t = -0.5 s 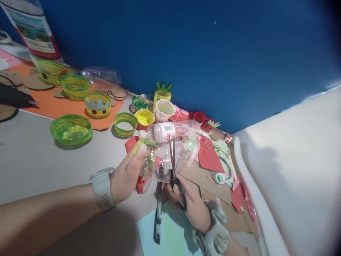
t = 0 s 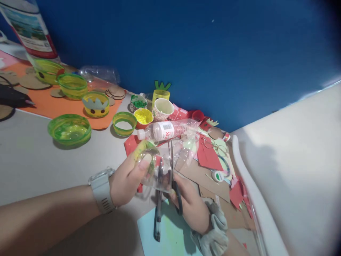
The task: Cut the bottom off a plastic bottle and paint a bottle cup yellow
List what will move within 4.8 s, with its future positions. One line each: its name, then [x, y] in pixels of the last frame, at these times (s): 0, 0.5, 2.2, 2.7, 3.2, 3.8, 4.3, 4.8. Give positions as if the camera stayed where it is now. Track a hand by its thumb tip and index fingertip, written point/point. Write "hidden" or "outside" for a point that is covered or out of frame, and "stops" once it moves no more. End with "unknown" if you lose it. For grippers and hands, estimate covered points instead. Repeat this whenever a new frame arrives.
clear plastic bottle section with yellow-green paint: [154, 161] [153, 162] [160, 170] [166, 180] [157, 170] [149, 161] [152, 161] [154, 161]
black-handled scissors: [173, 180] [172, 173] [187, 166] [186, 165] [176, 179] [171, 174] [174, 176] [170, 175]
right hand: [164, 185]/[167, 192] [166, 178]/[165, 189] [184, 174]/[173, 180] [182, 171]/[176, 179] [184, 192]/[161, 194] [162, 183]/[166, 192] [179, 188]/[166, 195] [161, 185]/[164, 193]

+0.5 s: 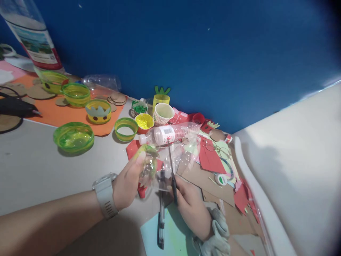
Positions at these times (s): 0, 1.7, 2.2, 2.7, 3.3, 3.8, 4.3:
clear plastic bottle section with yellow-green paint: [155, 167] [162, 175] [168, 185] [159, 175] [151, 166] [153, 166] [155, 167]
black-handled scissors: [174, 178] [188, 170] [187, 170] [178, 184] [173, 178] [176, 180] [172, 179]
left hand: [147, 149]/[154, 165] [158, 158]/[163, 162] [182, 218]/[190, 201] unknown
right hand: [168, 183]/[168, 193] [186, 179]/[175, 184] [184, 175]/[178, 183] [186, 197]/[163, 199] [164, 188]/[168, 197] [181, 193]/[169, 200] [163, 190]/[167, 198]

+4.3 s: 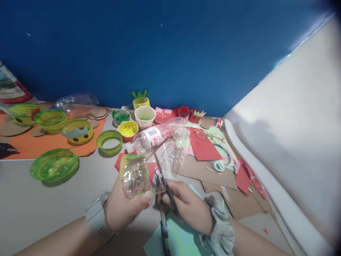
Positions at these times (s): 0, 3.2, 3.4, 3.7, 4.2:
black-handled scissors: [165, 182] [167, 182] [167, 183] [165, 181] [169, 173]
right hand: [156, 196]/[163, 203] [170, 194]/[162, 205] [167, 192]/[165, 202] [157, 193]/[166, 204] [168, 177]/[169, 194]

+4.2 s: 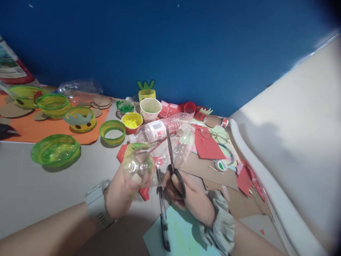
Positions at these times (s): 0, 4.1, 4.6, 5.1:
black-handled scissors: [173, 167] [167, 173] [169, 177] [168, 177]
right hand: [172, 172]/[171, 188] [159, 185]/[166, 194] [161, 190]/[166, 197] [162, 188]/[168, 196]

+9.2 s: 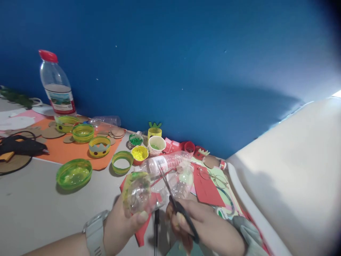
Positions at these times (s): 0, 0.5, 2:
left hand: [149, 208]/[157, 187] [155, 211]/[162, 189] [153, 221]/[161, 203]
right hand: [172, 210]/[175, 225] [163, 217]/[177, 228] [160, 214]/[172, 226]

